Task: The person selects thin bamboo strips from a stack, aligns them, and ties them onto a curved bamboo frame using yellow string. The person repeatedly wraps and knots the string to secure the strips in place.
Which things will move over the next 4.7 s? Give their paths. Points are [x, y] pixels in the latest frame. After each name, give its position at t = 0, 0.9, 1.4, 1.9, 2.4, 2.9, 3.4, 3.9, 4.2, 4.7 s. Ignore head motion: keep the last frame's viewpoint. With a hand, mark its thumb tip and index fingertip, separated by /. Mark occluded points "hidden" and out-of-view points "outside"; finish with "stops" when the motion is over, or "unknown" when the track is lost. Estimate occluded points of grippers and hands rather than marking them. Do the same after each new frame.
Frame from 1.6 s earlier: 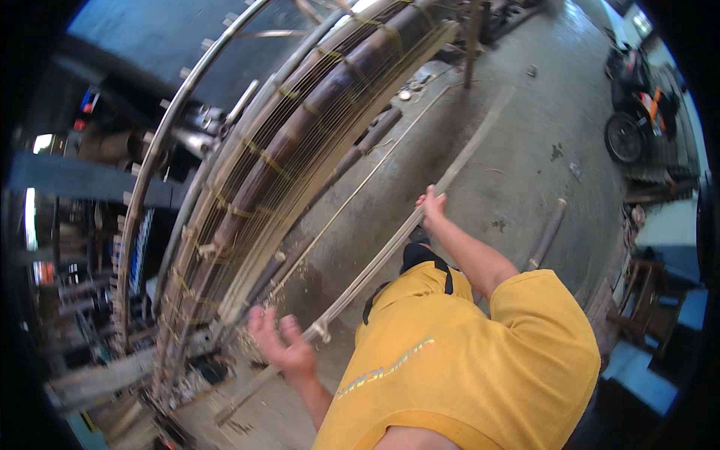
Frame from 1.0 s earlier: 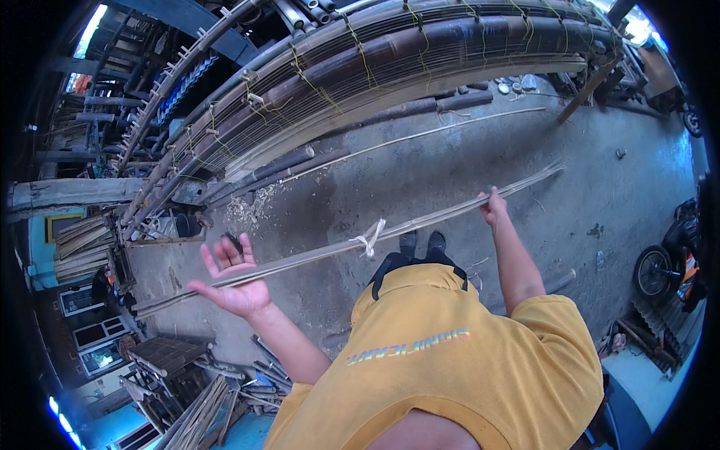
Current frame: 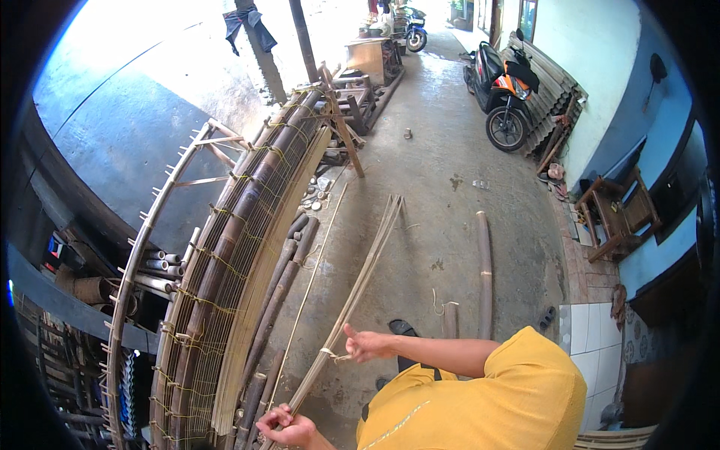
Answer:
bundle of thin bamboo strips: [336, 332] [327, 335] [334, 333] [331, 343] [341, 340] [349, 338] [349, 345] [358, 351] [354, 343] [339, 369]
pale binding tie: [332, 354] [334, 328] [342, 326] [341, 326] [348, 317] [356, 308] [343, 340] [370, 296] [390, 296] [425, 295]
left hand: [258, 426]/[270, 422] [247, 416]/[265, 411] [249, 412]/[268, 409] [254, 418]/[272, 411] [272, 421]/[290, 415] [284, 426]/[304, 420] [300, 422]/[313, 412] [314, 421]/[326, 412] [315, 414]/[326, 410] [292, 414]/[305, 414]
right hand: [340, 336]/[345, 350] [338, 332]/[340, 339] [357, 341]/[358, 348] [359, 342]/[364, 339] [343, 339]/[349, 335] [352, 321]/[358, 313] [345, 368]/[353, 354] [382, 306]/[385, 304] [325, 347]/[332, 347] [400, 322]/[406, 318]

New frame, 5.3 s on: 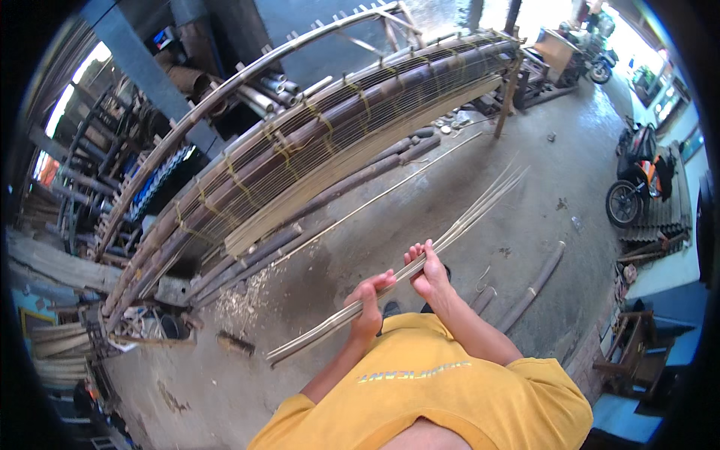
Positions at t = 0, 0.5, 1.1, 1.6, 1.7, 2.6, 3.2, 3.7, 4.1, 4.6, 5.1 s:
bundle of thin bamboo strips: [405, 271] [412, 253] [408, 217] [395, 217] [395, 222] [388, 276] [394, 301] [383, 307] [406, 295] [409, 289] [383, 261]
left hand: [366, 286]/[381, 273] [366, 292]/[350, 266] [327, 268]/[316, 277] [323, 241]/[316, 251] [324, 248]/[317, 256] [336, 299]/[336, 302] [346, 318]/[347, 320] [355, 315]/[356, 318] [368, 315]/[368, 317] [378, 312]/[379, 319] [326, 287]/[325, 287]
right hand: [431, 239]/[422, 245] [421, 241]/[413, 246] [395, 220]/[387, 230] [379, 224]/[366, 228] [356, 237]/[342, 241] [328, 313]/[324, 316] [339, 336]/[334, 338] [350, 326]/[348, 324] [359, 322]/[357, 321] [359, 319]/[355, 318] [342, 306]/[336, 303]

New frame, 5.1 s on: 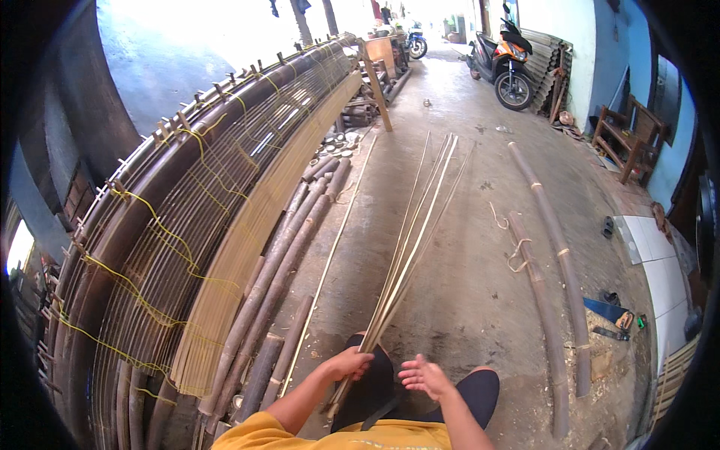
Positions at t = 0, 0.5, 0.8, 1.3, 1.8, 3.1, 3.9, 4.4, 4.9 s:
bundle of thin bamboo strips: [409, 253] [399, 282] [397, 267] [497, 246] [493, 325] [484, 272] [484, 258] [489, 289] [470, 270]
left hand: [372, 356]/[371, 359] [319, 433]/[313, 424] [282, 438]/[277, 430] [324, 352]/[301, 318] [558, 372]/[581, 332] [484, 317]/[487, 309] [493, 383]/[496, 391] [502, 402]/[502, 409] [469, 332]/[475, 337]
right hand: [419, 354]/[405, 365] [424, 257]/[403, 268] [407, 242]/[398, 249] [551, 203]/[534, 220] [475, 302]/[463, 303] outside/[507, 437] [484, 255]/[476, 257] [492, 293]/[484, 297] [477, 373]/[460, 380]

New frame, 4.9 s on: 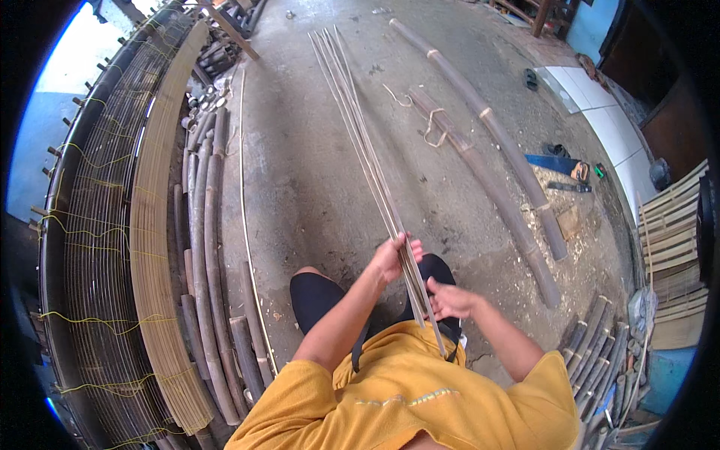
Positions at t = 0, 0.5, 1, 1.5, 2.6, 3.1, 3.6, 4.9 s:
bundle of thin bamboo strips: [372, 169] [362, 182] [365, 203] [361, 205] [371, 211] stops
left hand: [402, 234]/[412, 236] [388, 262]/[392, 267] [385, 272]/[388, 274] [386, 277]/[386, 277] [395, 281]/[396, 280] [383, 276]/[390, 280] [382, 281]/[384, 282] [391, 288]/[394, 286]
right hand: [428, 278]/[416, 288] [394, 303]/[391, 308] [401, 306]/[397, 306] [400, 306]/[395, 308] [404, 288]/[398, 285] [394, 290]/[390, 283] [392, 290]/[390, 288] [402, 289]/[398, 283]

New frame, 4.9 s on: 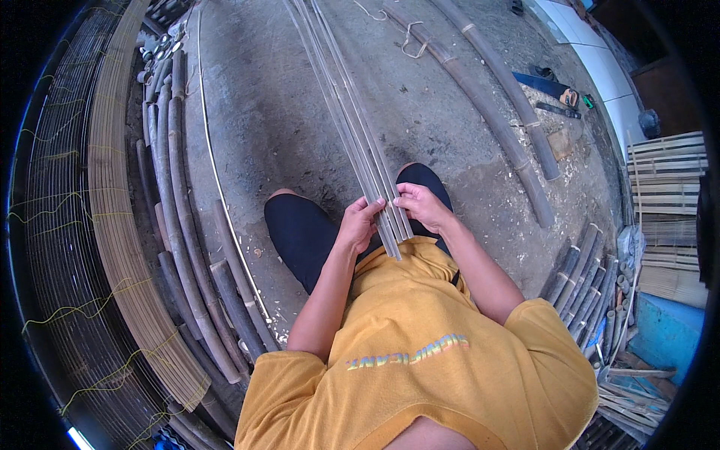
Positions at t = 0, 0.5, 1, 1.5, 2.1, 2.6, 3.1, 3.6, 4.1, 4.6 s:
right hand: [395, 201]/[389, 195] [393, 201]/[382, 196] [401, 198]/[397, 192] [388, 211]/[383, 209] [389, 215]/[385, 215] [385, 213]/[381, 214] [389, 213]/[387, 202] [389, 210]/[388, 198] [396, 221]/[393, 216] [394, 225]/[395, 223]

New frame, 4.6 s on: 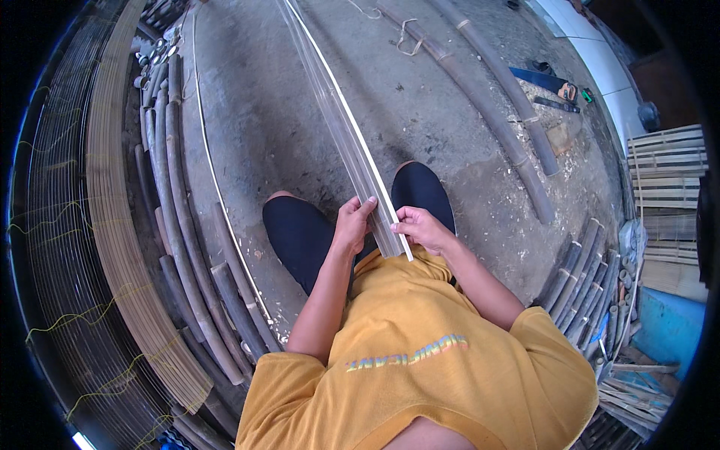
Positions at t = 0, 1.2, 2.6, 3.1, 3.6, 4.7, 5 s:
bundle of thin bamboo strips: [343, 116] [344, 118] [341, 114] [343, 97] [342, 81] [326, 77] [317, 91]
left hand: [373, 199]/[378, 200] [378, 199]/[379, 198] [381, 198]/[381, 196] [350, 190]/[359, 189] [366, 178]/[371, 175] [352, 187]/[360, 185] [349, 198]/[355, 195]
right hand: [392, 225]/[392, 223] [403, 208]/[393, 212] [389, 223]/[390, 227] [389, 219]/[390, 221] [394, 200]/[392, 202] [378, 199]/[376, 206] [374, 210]/[372, 214]

